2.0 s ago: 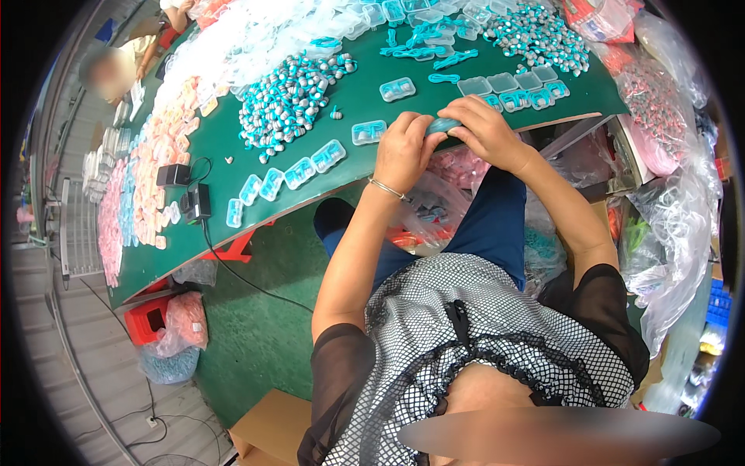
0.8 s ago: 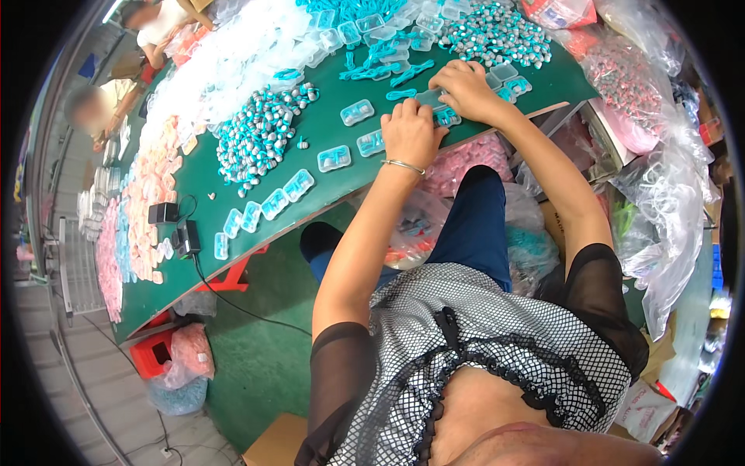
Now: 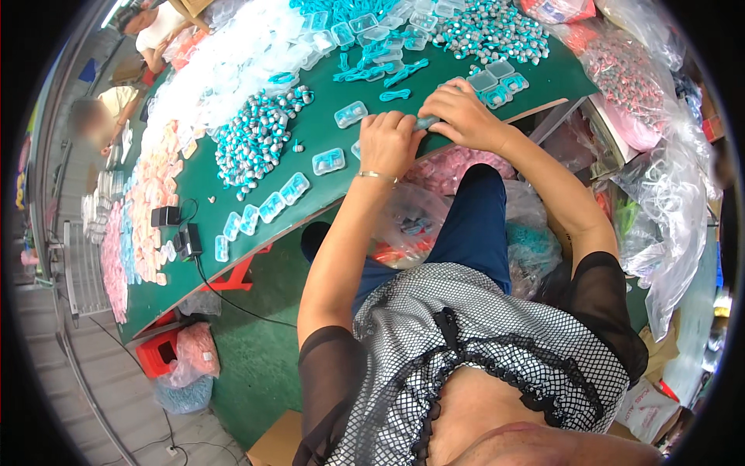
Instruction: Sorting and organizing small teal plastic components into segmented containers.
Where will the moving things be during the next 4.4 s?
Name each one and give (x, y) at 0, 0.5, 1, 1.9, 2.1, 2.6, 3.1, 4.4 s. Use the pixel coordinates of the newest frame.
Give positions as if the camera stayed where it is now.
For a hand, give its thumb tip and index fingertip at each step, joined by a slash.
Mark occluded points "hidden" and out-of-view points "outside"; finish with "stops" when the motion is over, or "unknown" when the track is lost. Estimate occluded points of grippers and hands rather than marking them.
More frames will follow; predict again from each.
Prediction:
clear case with teal parts: (425, 121) (397, 127) stops
clear case with teal parts: (462, 86) (463, 97) (464, 105) (463, 105) (462, 105) (463, 107) (462, 108) (447, 118)
left hand: (419, 135)/(414, 120) (468, 123)/(453, 97) (463, 125)/(440, 79) (463, 127)/(449, 92) (463, 127)/(448, 92) (461, 128)/(452, 95) (460, 128)/(451, 96) (445, 131)/(438, 108)
right hand: (433, 128)/(424, 114) (462, 82)/(455, 76) (465, 92)/(463, 84) (489, 122)/(478, 107) (491, 130)/(477, 106) (479, 114)/(470, 86) (486, 131)/(477, 114) (459, 129)/(453, 103)

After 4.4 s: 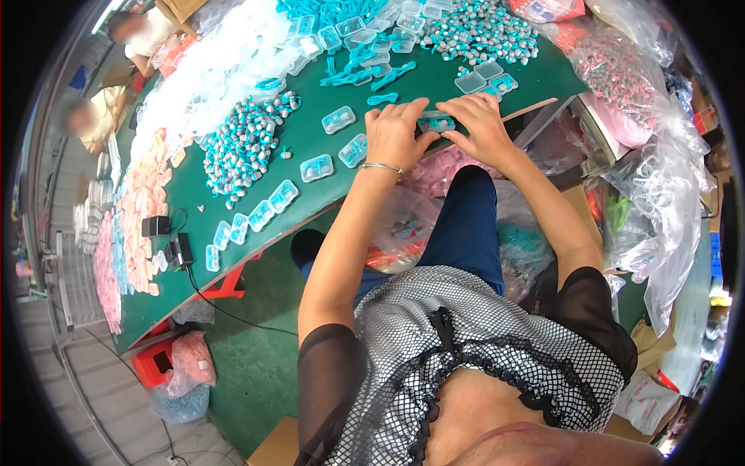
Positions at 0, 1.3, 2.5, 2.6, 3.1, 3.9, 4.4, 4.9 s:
left hand: (433, 134)/(426, 111) (421, 129)/(409, 108) (420, 134)/(414, 109) stops
right hand: (447, 132)/(441, 106) (440, 127)/(434, 101) (446, 134)/(434, 103) (443, 126)/(438, 98) (450, 135)/(443, 122) (447, 135)/(435, 122) stops

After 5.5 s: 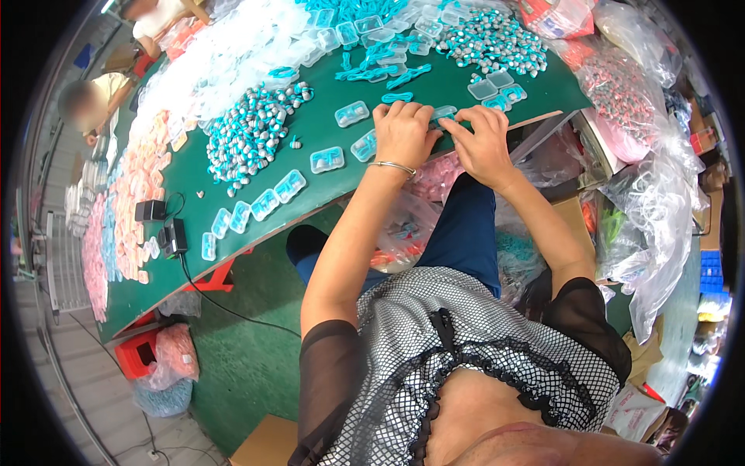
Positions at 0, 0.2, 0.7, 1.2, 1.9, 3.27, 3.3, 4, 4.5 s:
clear case with teal parts: (442, 116) (443, 116) (445, 116) (442, 118) (431, 120) (411, 127) stops
clear case with teal parts: (490, 96) (490, 96) (490, 96) (490, 96) (490, 96) (478, 117) (478, 118) (451, 113) (428, 118)
left hand: (435, 132)/(431, 110) (435, 130)/(430, 110) (438, 131)/(431, 113) (436, 131)/(428, 114) (421, 134)/(422, 120) (475, 130)/(470, 98) (474, 131)/(471, 101) (454, 122)/(455, 105) (499, 114)/(492, 95)
right hand: (459, 138)/(447, 122) (458, 136)/(443, 122) (456, 133)/(444, 119) (456, 125)/(448, 103) (456, 126)/(450, 109) (491, 114)/(486, 100) (493, 118)/(487, 102) (482, 115)/(481, 99) (519, 102)/(513, 94)

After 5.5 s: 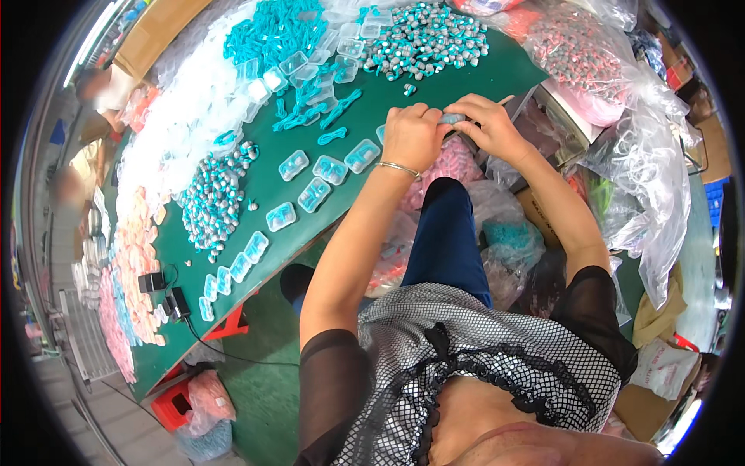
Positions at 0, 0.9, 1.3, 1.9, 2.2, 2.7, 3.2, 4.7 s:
clear case with teal parts: (382, 134) (382, 134) (382, 134) (346, 132) (322, 139) (383, 179) hidden hidden
clear case with teal parts: (452, 118) (386, 139) (362, 146) (322, 151) (294, 155) (331, 212) hidden hidden
clear case with teal parts: (281, 217) (281, 217) (281, 217) (290, 226) (296, 231) (306, 240) hidden hidden
left hand: (448, 131)/(440, 118) (367, 170)/(352, 145) (359, 172)/(341, 158) (311, 208)/(290, 194) (310, 207)/(288, 194) (329, 236)/(309, 223) (360, 242)/(366, 247) (220, 300)/(203, 291)
right hand: (457, 125)/(451, 111) (396, 145)/(382, 122) (374, 142)/(355, 124) (336, 161)/(317, 138) (308, 159)/(285, 142) (349, 223)/(332, 202) (398, 264)/(397, 252) (312, 168)/(292, 160)

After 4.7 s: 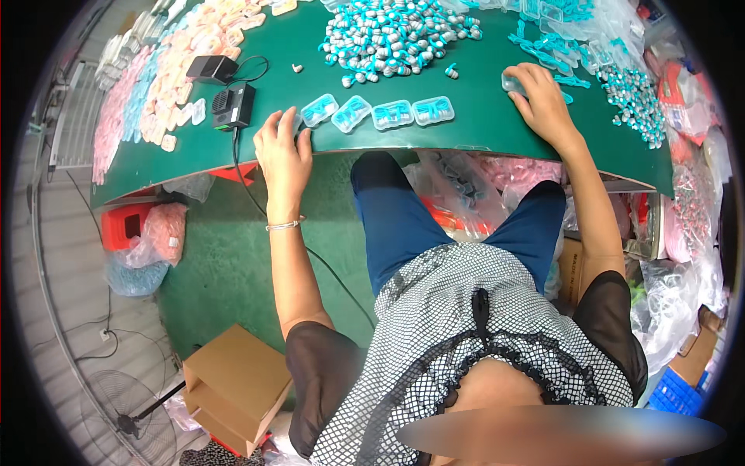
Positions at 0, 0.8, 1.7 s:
clear case with teal parts: (514, 82) (398, 107) (443, 104)
clear case with teal parts: (433, 111) hidden (450, 109)
clear case with teal parts: (392, 114) (387, 117) (427, 107)
clear case with teal parts: (352, 113) (352, 113) (371, 104)
clear case with teal parts: (319, 110) (328, 109) (364, 99)
clear case with teal parts: (292, 122) (312, 99) (354, 87)
left hand: (303, 133)/(291, 109) (328, 104)/(315, 79) (375, 117)/(366, 82)
right hand: (516, 93)/(510, 71) (401, 124)/(387, 95) (434, 120)/(431, 90)

